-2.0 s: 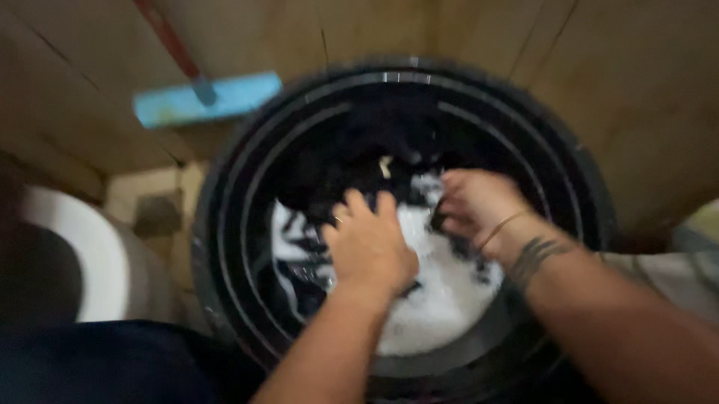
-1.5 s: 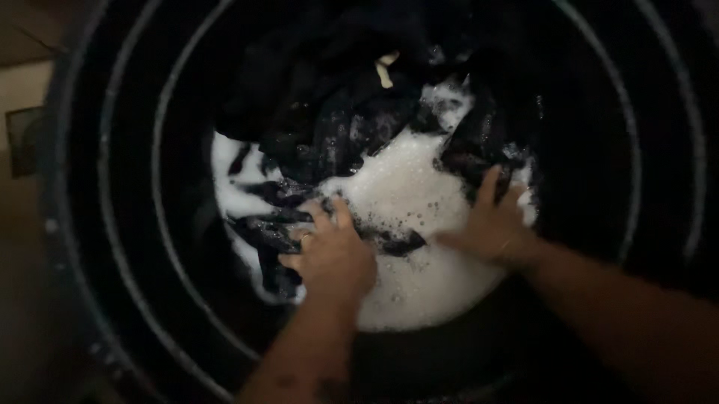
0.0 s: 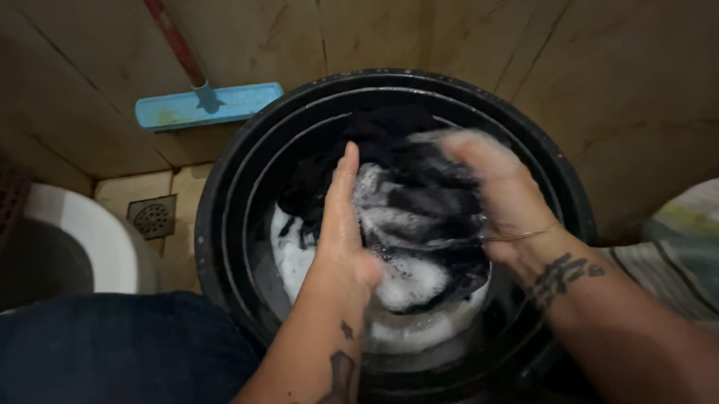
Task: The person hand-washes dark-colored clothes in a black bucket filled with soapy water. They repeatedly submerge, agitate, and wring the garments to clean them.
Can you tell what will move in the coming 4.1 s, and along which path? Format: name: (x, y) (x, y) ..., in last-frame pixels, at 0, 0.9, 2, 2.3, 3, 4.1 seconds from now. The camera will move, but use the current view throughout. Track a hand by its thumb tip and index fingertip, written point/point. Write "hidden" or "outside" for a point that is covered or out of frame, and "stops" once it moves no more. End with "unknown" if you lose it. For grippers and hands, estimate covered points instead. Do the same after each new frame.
dark navy wet garment: (421, 219) (375, 193) (387, 251) (391, 270) (398, 189) (400, 204)
left hand: (354, 147)/(398, 157) (367, 185)/(396, 183) (357, 240)/(312, 226) (366, 334)/(344, 306) (337, 110)/(369, 125) (373, 132)/(368, 147)
right hand: (459, 143)/(444, 146) (339, 214)/(360, 196) (449, 227)/(447, 206) (428, 323)/(414, 286) (458, 191)/(445, 198) (441, 147)/(435, 161)

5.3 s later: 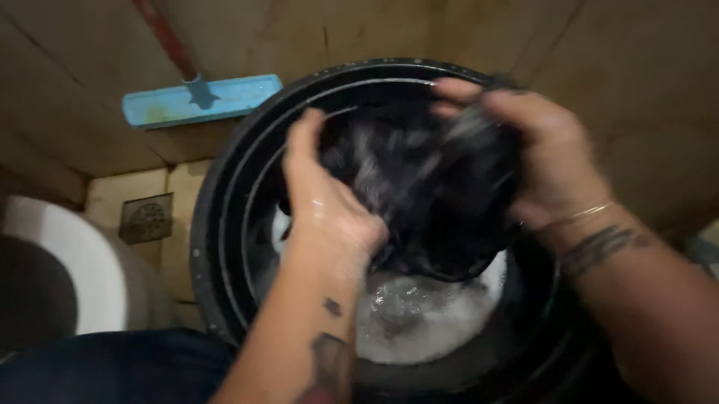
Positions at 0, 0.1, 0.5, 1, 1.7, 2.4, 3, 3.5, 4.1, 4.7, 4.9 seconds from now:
dark navy wet garment: (427, 191) (402, 253) (439, 241) (430, 154) (432, 185) (411, 210) (429, 200) (456, 173) (391, 243) (427, 200) (400, 214)
left hand: (326, 109)/(382, 109) (353, 126)/(404, 122) (422, 181)/(442, 186) (266, 73)/(381, 73) (340, 107)/(395, 99) (353, 138)/(388, 128) (384, 117)/(418, 119) (333, 117)/(390, 117) (367, 165)/(418, 167) (231, 143)/(356, 143) (360, 165)/(356, 153)
right hand: (490, 98)/(456, 95) (368, 194)/(360, 178) (425, 179)/(434, 194) (551, 47)/(537, 73) (470, 206)/(456, 202) (351, 174)/(359, 181) (458, 110)/(469, 128) (526, 73)/(492, 98) (396, 200)/(407, 218) (529, 127)/(500, 140) (498, 116)/(481, 114)

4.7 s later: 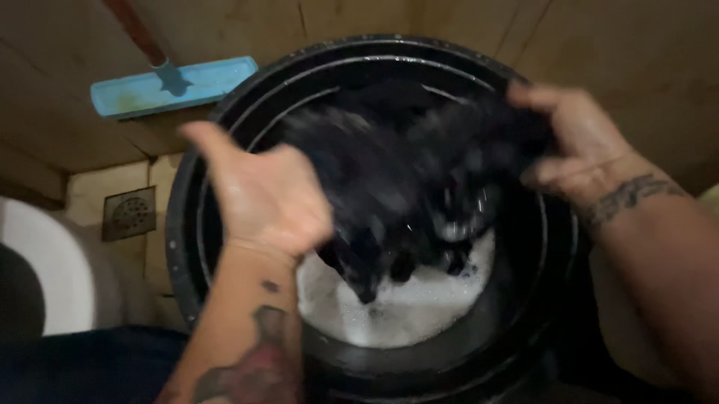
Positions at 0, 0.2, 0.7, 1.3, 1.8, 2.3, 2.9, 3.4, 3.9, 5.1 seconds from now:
dark navy wet garment: (399, 180) (375, 197) (358, 253) (368, 280) (401, 238) (329, 137) (412, 196) (376, 225) (367, 209) (347, 224)
left hand: (180, 129)/(322, 124) (325, 147)/(327, 136) (374, 292)/(360, 305) (391, 329)/(377, 338) (427, 150)/(438, 170) (326, 125)/(375, 119) (325, 116)/(374, 121) (327, 187)/(354, 201) (330, 150)/(333, 182) (387, 158)/(420, 153)
right hand: (502, 97)/(474, 113) (470, 87)/(455, 87) (408, 284)/(380, 258) (422, 320)/(424, 312) (418, 258)/(424, 250) (311, 69)/(290, 80) (411, 113)/(417, 134) (419, 313)/(399, 275) (421, 303)/(429, 290) (372, 125)/(378, 107)

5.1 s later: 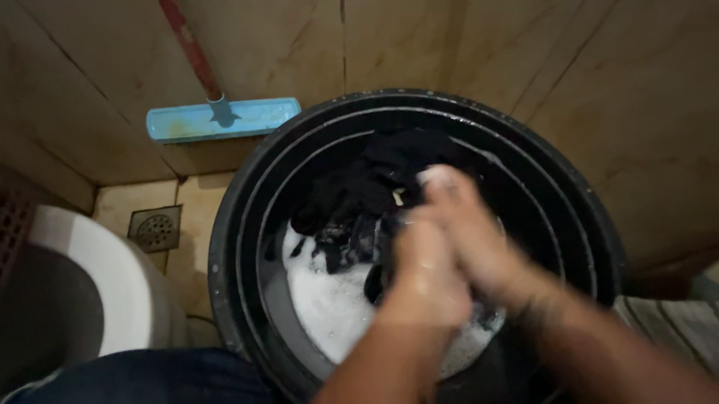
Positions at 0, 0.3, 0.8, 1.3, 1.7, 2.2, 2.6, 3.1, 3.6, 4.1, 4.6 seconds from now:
dark navy wet garment: (388, 264) (373, 256) (458, 260) (473, 210) (451, 281) (415, 264) (440, 279) (462, 211) (479, 289) (440, 295) (411, 291)
white soap bar: (429, 176) (417, 203) hidden hidden hidden hidden hidden hidden hidden hidden (474, 260)
left hand: (433, 208)/(462, 206) (408, 203)/(444, 205) (445, 184)/(475, 198) (428, 137)/(403, 169) (463, 210)/(470, 211) (366, 171)/(419, 172) (447, 176)/(456, 182) (353, 120)/(389, 125) (441, 202)/(447, 198) (418, 202)/(379, 193) (411, 361)/(389, 282)
right hand: (427, 179)/(429, 161) (417, 202)/(414, 192) (480, 195)/(462, 214) (557, 139)/(526, 148) (463, 167)/(473, 197) (413, 213)/(421, 214) (436, 195)/(440, 212) (541, 179)/(525, 185) (470, 169)/(477, 190) (443, 254)/(442, 246) (404, 346)/(399, 289)

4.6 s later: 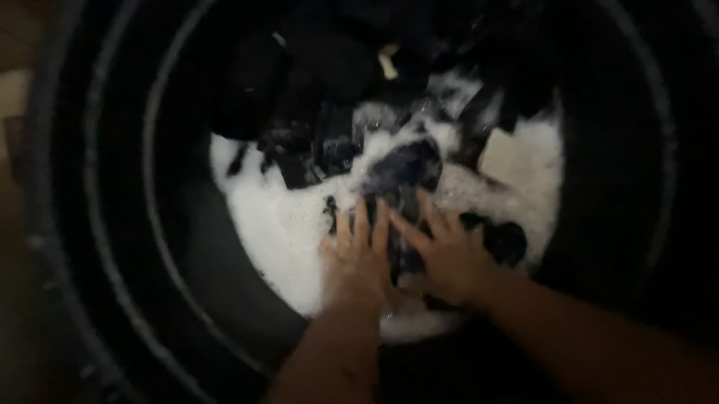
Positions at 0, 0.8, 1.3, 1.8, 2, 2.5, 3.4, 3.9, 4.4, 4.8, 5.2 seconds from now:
dark navy wet garment: (410, 213) (413, 252) (606, 22) hidden hidden hidden outside (507, 259) hidden hidden hidden
left hand: (411, 309)/(378, 204) (393, 336)/(374, 271) (479, 234)/(425, 131) unknown
right hand: (401, 287)/(392, 210) (434, 274)/(410, 240) unknown

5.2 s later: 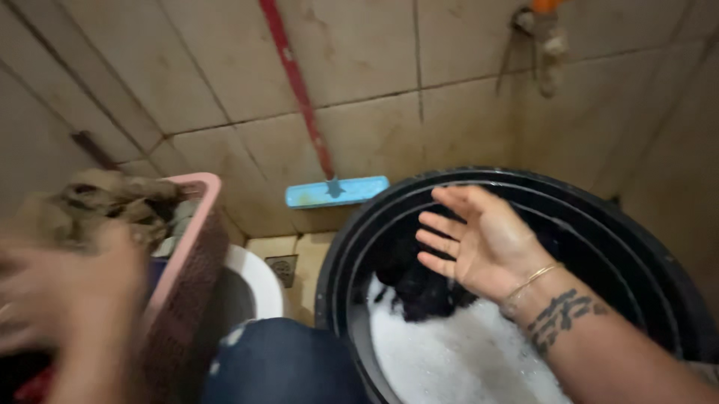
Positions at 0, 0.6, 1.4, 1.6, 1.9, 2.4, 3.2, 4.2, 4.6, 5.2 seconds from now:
white soap bar: hidden (545, 301) (540, 331) (527, 358) outside (546, 403) (614, 260) (527, 356) (535, 319) (551, 253)
black garment: hidden (543, 271) (544, 290) (539, 309) (527, 335) (506, 340) (551, 278) (492, 311) (505, 338) (507, 254)
dark garment with cream trim: (470, 254) (470, 254) (470, 254) (470, 254) (470, 254) (470, 254) (468, 239) (459, 240) stops
left hand: (160, 210)/(46, 221) (509, 344)/(477, 306) (468, 388)/(454, 349) (457, 342)/(426, 328) (460, 310)/(424, 335) (499, 370)/(483, 364) (551, 282)/(563, 279) (446, 300)/(416, 265) (465, 349)/(447, 355) (500, 205)/(509, 208)
right hand: (457, 189)/(429, 193) (520, 302)/(513, 307) (528, 355)/(545, 316) (531, 381)/(535, 348) outside/(500, 386) (518, 397)/(494, 385) (577, 242)/(563, 239) (519, 326)/(518, 324) (518, 335)/(518, 336) (544, 213)/(539, 205)

